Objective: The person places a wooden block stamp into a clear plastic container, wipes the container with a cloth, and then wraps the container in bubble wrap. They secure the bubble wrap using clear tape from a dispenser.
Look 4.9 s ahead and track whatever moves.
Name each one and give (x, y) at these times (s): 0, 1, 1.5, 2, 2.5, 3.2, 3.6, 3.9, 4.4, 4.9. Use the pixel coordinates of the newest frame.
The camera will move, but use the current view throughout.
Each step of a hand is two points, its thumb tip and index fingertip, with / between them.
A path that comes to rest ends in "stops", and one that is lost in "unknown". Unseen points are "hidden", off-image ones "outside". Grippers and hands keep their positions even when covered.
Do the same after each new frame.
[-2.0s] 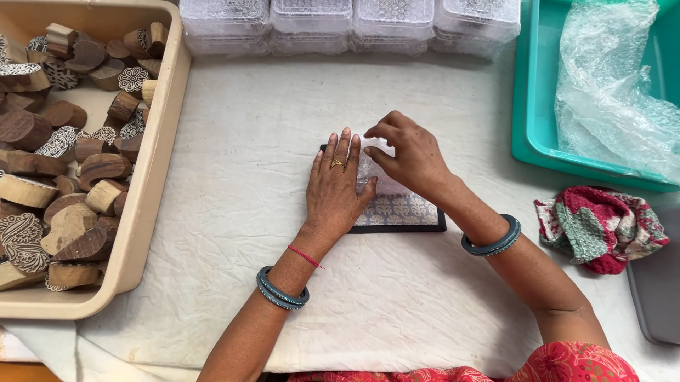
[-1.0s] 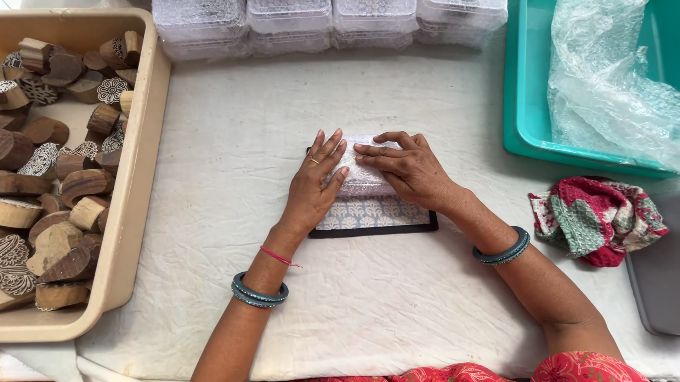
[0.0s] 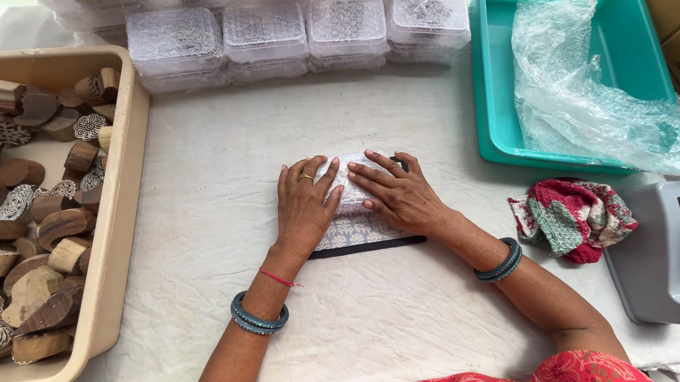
strip of clear tape: hidden hidden outside outside outside outside (493, 218) (338, 167) (331, 164) (345, 164)
right hand: (362, 207)/(349, 175) (677, 243)/outside outside outside outside outside (502, 220)/(504, 215) (344, 164)/(352, 162) (337, 165)/(349, 158) (343, 174)/(376, 149)

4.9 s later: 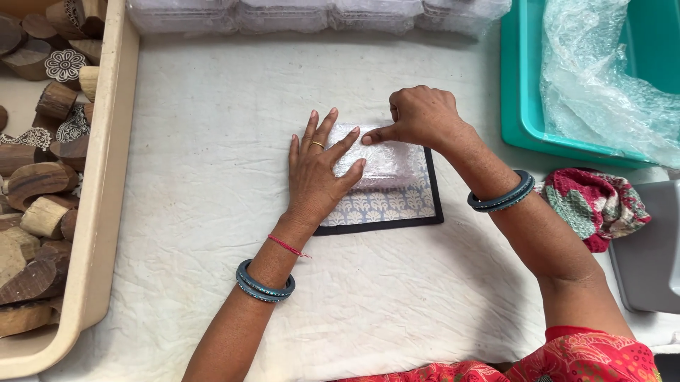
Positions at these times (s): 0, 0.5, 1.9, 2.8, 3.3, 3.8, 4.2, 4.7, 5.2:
strip of clear tape: hidden hidden outside outside (430, 190) (354, 156) (369, 155) hidden hidden
left hand: (367, 163)/(360, 136) (364, 161)/(355, 131) (354, 169)/(353, 149) (357, 165)/(354, 143) (354, 169)/(347, 145) (353, 170)/(347, 144) (355, 168)/(347, 142) (324, 139)/(320, 132) (323, 142)/(318, 134)
right hand: (367, 150)/(402, 126) (508, 184)/(514, 156) outside outside (436, 193)/(440, 188) (361, 156)/(373, 155) (371, 162)/(400, 156) (404, 154)/(416, 138) (430, 163)/(424, 150)

